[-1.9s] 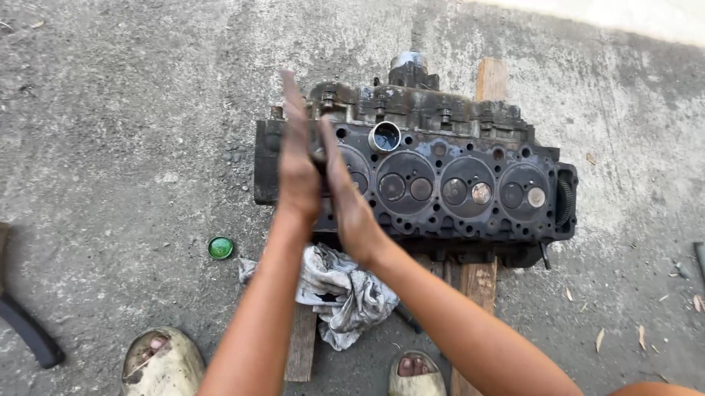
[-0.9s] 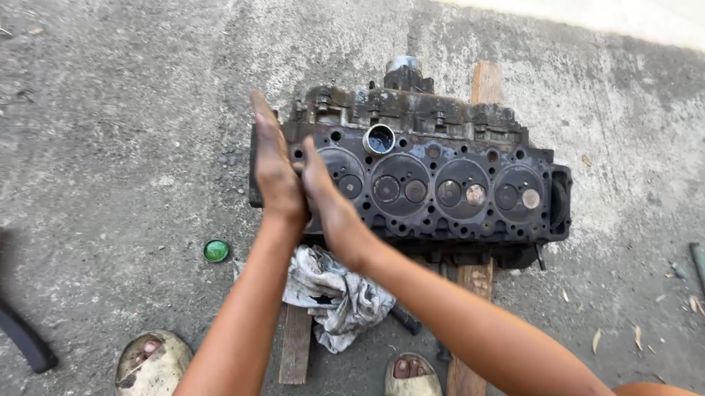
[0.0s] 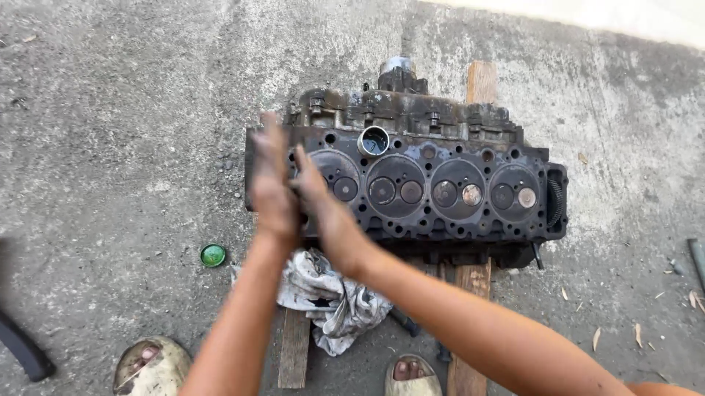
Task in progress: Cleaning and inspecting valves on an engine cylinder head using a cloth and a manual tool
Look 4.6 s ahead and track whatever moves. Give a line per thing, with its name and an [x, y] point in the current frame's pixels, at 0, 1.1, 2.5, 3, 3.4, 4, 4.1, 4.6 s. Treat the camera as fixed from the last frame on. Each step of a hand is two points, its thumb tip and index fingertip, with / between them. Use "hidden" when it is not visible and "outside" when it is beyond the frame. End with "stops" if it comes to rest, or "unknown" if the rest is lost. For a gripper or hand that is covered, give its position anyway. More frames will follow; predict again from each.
dark valve lapping stick: [294, 185] [322, 177] [336, 165] [297, 175] [322, 180] [307, 174] [344, 165] [295, 179]
left hand: [257, 143]/[269, 108] [312, 169]/[300, 123] [328, 169]/[321, 138] [261, 134]/[268, 107] [243, 142]/[248, 107] [283, 148]/[291, 118] [346, 175]/[331, 142] [259, 138]/[265, 106]
right hand: [283, 183]/[305, 146] [328, 144]/[312, 128] [343, 123]/[319, 135] [309, 169]/[299, 147] [325, 151]/[301, 146] [331, 143]/[321, 131] [353, 119]/[343, 111] [312, 171]/[305, 159]

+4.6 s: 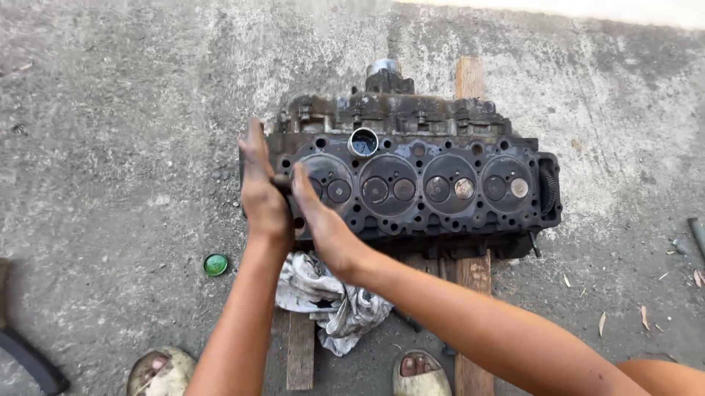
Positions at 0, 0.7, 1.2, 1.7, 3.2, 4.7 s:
dark valve lapping stick: [282, 184] [309, 177] [326, 181] [302, 180] [278, 126] [329, 347]
metal engine valve: [313, 189] hidden hidden hidden [334, 203] [313, 252]
stained white rag: [334, 299] [334, 299] [334, 299] [334, 299] [334, 299] [378, 298]
left hand: [242, 147]/[249, 116] [285, 150]/[297, 115] [329, 208]/[314, 171] [328, 201]/[307, 187] [318, 165]/[306, 162] [316, 321]/[320, 286]
right hand: [294, 175]/[293, 164] [320, 143]/[311, 132] [334, 131]/[318, 117] [433, 238]/[417, 210] [481, 342]/[463, 297] [423, 266]/[410, 236]

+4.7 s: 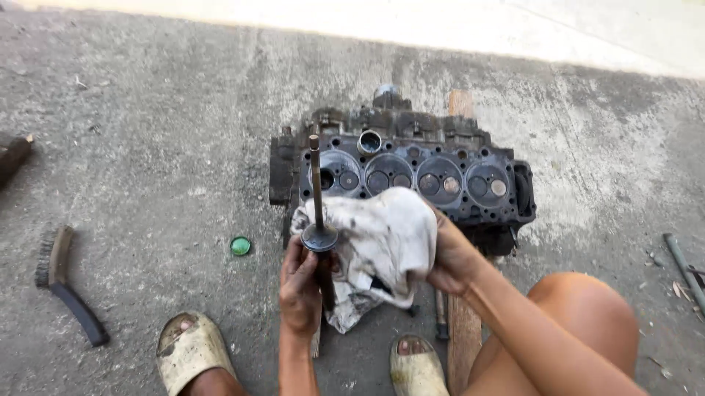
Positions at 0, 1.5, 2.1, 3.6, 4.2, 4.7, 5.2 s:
dark valve lapping stick: [326, 283] hidden hidden [301, 310] [311, 321] [322, 321] [322, 321]
metal engine valve: [317, 204] [351, 185] [343, 184] [377, 187] [370, 197] [363, 197] [338, 217]
stained white rag: [369, 247] [356, 251] [352, 257] [345, 247] [341, 253] [357, 274] [353, 264]
left hand: [317, 260]/[322, 234] [351, 218]/[350, 209] [341, 221]/[334, 195] [304, 278]/[301, 256] [294, 282]/[264, 280] [371, 203]/[370, 192] [337, 186]/[345, 180]
right hand: [407, 223]/[397, 199] [368, 210]/[357, 193] [357, 215]/[352, 195] [375, 203]/[371, 190] [368, 216]/[364, 198] [361, 235]/[354, 228] [357, 228]/[354, 220]

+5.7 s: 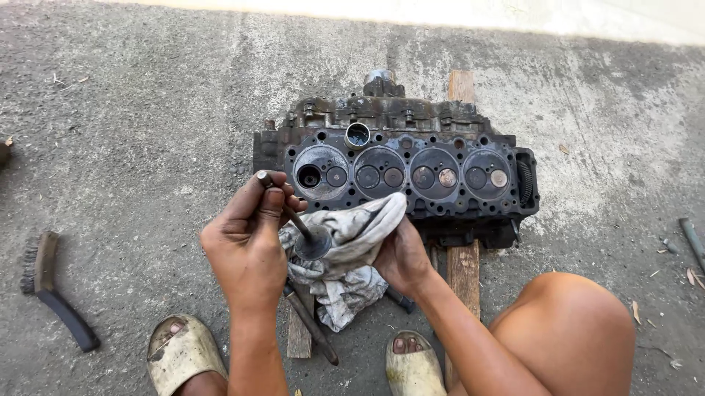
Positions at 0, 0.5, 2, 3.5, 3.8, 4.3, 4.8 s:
metal engine valve: [296, 220] [306, 223] [300, 218] [320, 240] [304, 231] [263, 201] [265, 213]
stained white rag: [342, 255] [337, 266] [345, 250] [352, 251] [351, 244] [338, 258] [341, 260]
left hand: [272, 188]/[281, 179] [282, 199]/[297, 192] [268, 194]/[280, 194] [275, 207]/[287, 215] [264, 206]/[284, 214] [256, 205]/[276, 210] [254, 214]/[275, 226]
right hand: [365, 220]/[356, 214] [336, 265]/[336, 240] [368, 211]/[358, 212] [337, 238]/[335, 221] [342, 240]/[340, 219] [330, 267]/[327, 237] [346, 257]/[331, 241]

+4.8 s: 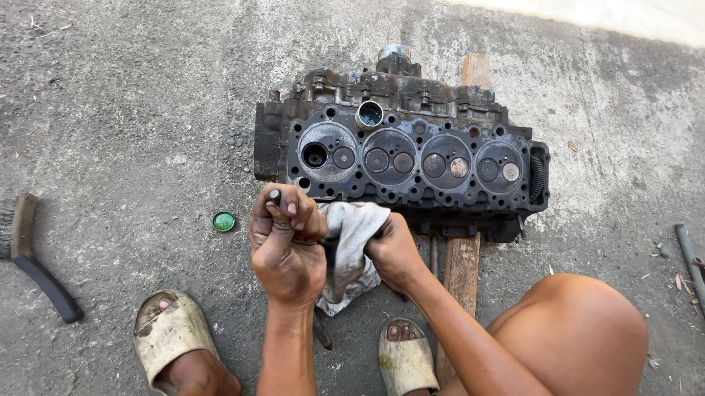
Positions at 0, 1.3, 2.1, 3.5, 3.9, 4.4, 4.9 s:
metal engine valve: [277, 198] [311, 236] [272, 200] [328, 217] [275, 187] [343, 261] [273, 204]
stained white rag: [349, 251] [350, 243] [335, 258] [353, 246] [340, 250] [354, 276] [332, 264]
left hand: [265, 199]/[287, 214] [253, 201]/[277, 208] [256, 203]/[284, 214] [295, 176]/[319, 172] [262, 189]/[293, 199] [269, 204]/[283, 227] [261, 206]/[281, 224]
right hand: [354, 248]/[341, 230] [377, 221]/[363, 213] [336, 257]/[333, 239] [361, 227]/[362, 209] [337, 246]/[338, 234] [338, 253]/[333, 237] [321, 278]/[323, 246]

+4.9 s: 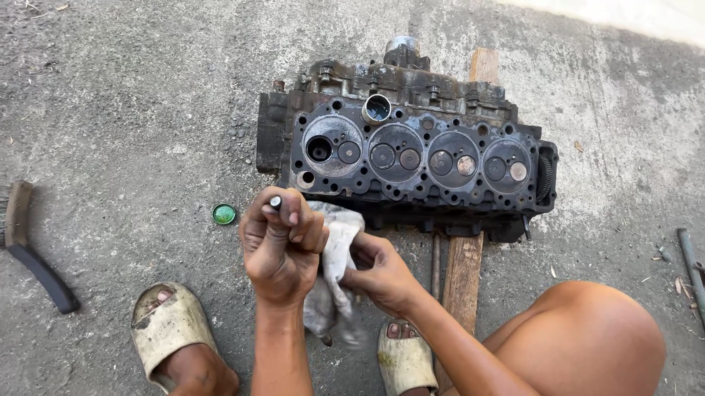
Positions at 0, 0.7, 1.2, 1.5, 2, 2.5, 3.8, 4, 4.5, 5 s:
metal engine valve: [277, 204] [319, 245] [281, 200] [322, 252] [327, 249] [276, 244] [276, 248] [278, 247] [281, 250] [286, 250]
stained white rag: [334, 264] [349, 255] [340, 251] [345, 261] [349, 250] [341, 238] [348, 233] stops
left hand: [264, 206]/[284, 225] [258, 202]/[289, 215] [266, 203]/[299, 215] [275, 207]/[305, 226] [271, 210]/[294, 229] [236, 203]/[259, 216] [246, 207]/[266, 216] [249, 205]/[270, 213] [253, 207]/[273, 215] [261, 207]/[281, 214]
right hand: [323, 279]/[325, 245] [360, 228]/[354, 214] [338, 250]/[337, 259] [345, 238]/[348, 245] [357, 232]/[352, 217] [354, 168]/[357, 152] [348, 147]/[353, 145] [340, 155]/[343, 152] [349, 154]/[339, 152] [354, 147]/[357, 145]

